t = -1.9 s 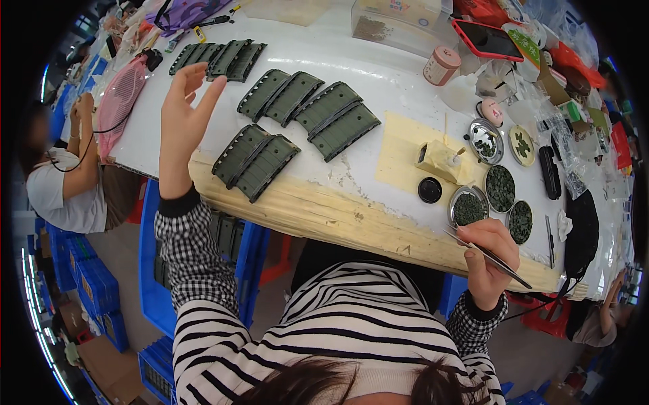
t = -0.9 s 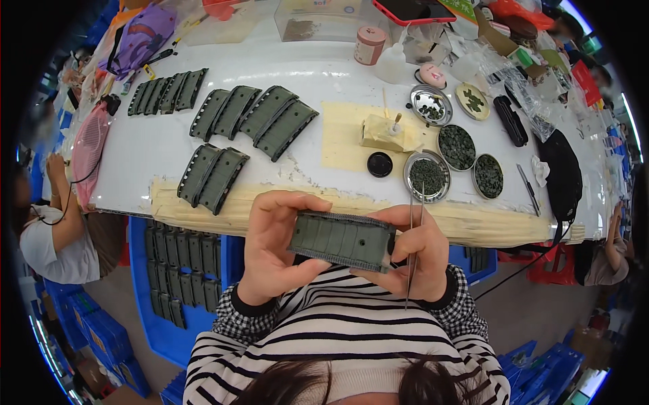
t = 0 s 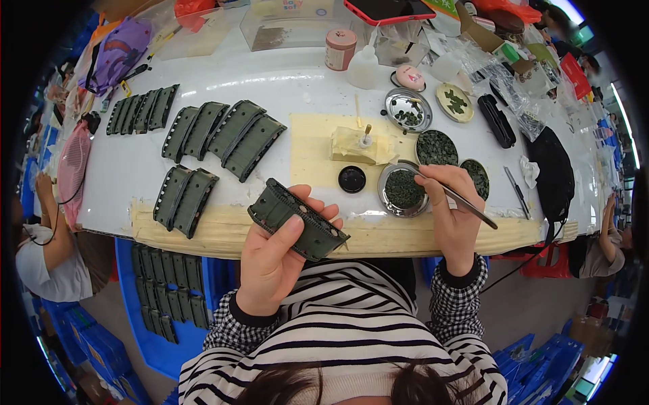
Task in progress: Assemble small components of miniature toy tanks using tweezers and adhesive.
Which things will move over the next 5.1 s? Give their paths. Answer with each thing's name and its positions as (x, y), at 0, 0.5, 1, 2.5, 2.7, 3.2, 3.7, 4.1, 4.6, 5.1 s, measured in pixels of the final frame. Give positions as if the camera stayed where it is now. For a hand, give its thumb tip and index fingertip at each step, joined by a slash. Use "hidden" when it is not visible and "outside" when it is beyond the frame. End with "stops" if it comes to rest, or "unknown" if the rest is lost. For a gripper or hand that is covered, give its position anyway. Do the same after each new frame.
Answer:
green toy tank hull: (298, 220) (317, 218) (333, 217) (337, 230) (337, 230) (337, 228) (336, 228) (334, 230) (294, 214) (279, 210)
metal tweezers: (450, 193) (439, 182) (442, 207) (377, 279) (377, 278) (378, 280) (376, 279) (391, 270) (406, 189) (419, 194)
tiny green plastic part: hidden (395, 170) (374, 201) (331, 219) (332, 219) (334, 218) (332, 218) (336, 218) (353, 180) (359, 177)
left hand: (294, 221)/(299, 184) (314, 218)/(304, 177) (333, 208)/(345, 219) (326, 205)/(342, 230) (325, 204)/(342, 228) (328, 204)/(344, 229) (325, 204)/(341, 229) (325, 207)/(343, 200) (298, 216)/(294, 173) (275, 208)/(282, 176)
right hand: (429, 180)/(425, 172) (416, 173)/(416, 172) (412, 197)/(395, 196) (343, 282)/(346, 242) (342, 280)/(345, 240) (345, 269)/(345, 238) (342, 267)/(343, 238) (359, 253)/(356, 226) (376, 180)/(370, 178) (387, 183)/(376, 180)

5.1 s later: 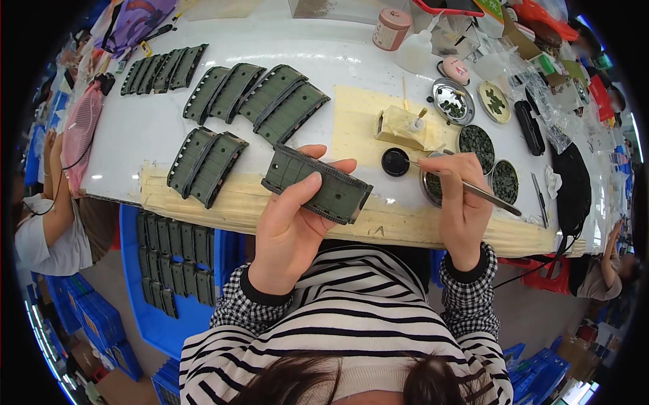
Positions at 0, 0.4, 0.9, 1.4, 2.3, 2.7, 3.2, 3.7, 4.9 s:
green toy tank hull: (317, 184) (329, 187) (330, 188) (330, 189) (335, 193) (338, 194) stops
metal tweezers: (464, 185) (454, 222) (452, 222) (448, 229) (444, 248) (444, 254) (442, 256) (440, 258) (435, 259)
tiny green plastic part: (406, 159) (382, 195) (378, 197) (377, 198) (379, 205) (383, 208) stops
left hand: (315, 180)/(323, 147) (322, 183)/(332, 152) (326, 184)/(334, 155) (326, 183)/(336, 156) (329, 191)/(338, 156) (332, 194)/(341, 157) (332, 196)/(344, 160) (332, 194)/(348, 160) (334, 198)/(340, 160)
right hand: (435, 170)/(423, 165) (420, 214)/(404, 199) (413, 214)/(397, 201) (407, 216)/(395, 203) (408, 231)/(399, 214) (406, 235)/(402, 219) (407, 235)/(402, 224) (400, 249)/(403, 224) (414, 250)/(402, 217)

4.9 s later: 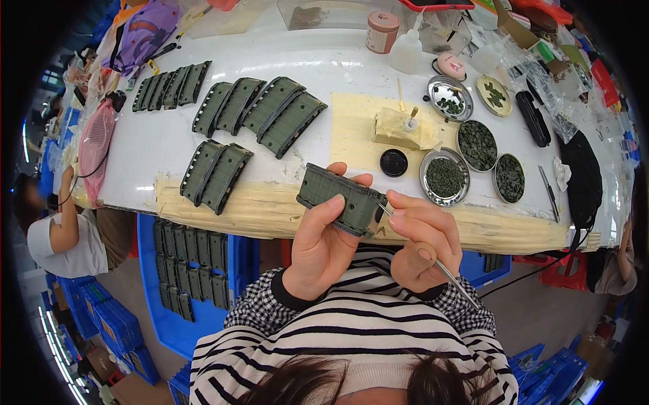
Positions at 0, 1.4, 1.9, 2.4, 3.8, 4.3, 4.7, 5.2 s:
green toy tank hull: (341, 199) (350, 203) (361, 204) (369, 206) (376, 216) (320, 194) (311, 193) (329, 189)
metal tweezers: (431, 256) (475, 173) (485, 196) (449, 221) (443, 250) (443, 179) (462, 189) (431, 241)
tiny green plastic part: hidden hidden (429, 173) (380, 205) (383, 211) (393, 164) (402, 164) (358, 220)
left hand: (333, 200)/(339, 164) (352, 204)/(329, 150) (358, 200)/(372, 204) (372, 197)/(382, 212) (365, 194)/(385, 192) (327, 195)/(317, 154) (309, 188)/(313, 159) (323, 179)/(332, 159)
right hand: (409, 247)/(396, 216) (454, 159)/(451, 155) (459, 177)/(446, 174) (407, 216)/(396, 208) (403, 236)/(402, 213) (413, 167)/(410, 165) (430, 176)/(420, 170) (387, 238)/(375, 223)

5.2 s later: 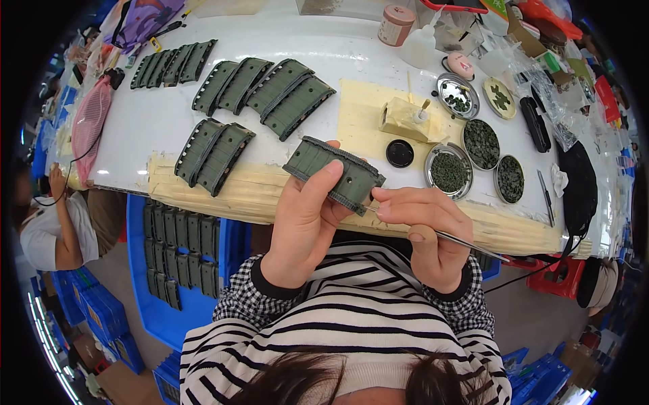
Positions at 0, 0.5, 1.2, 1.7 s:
metal tweezers: (439, 233) (436, 231) (432, 251) (434, 249)
right hand: (394, 228)/(383, 211) (393, 224)/(383, 208) (383, 244)/(380, 220) (383, 244)/(379, 222)

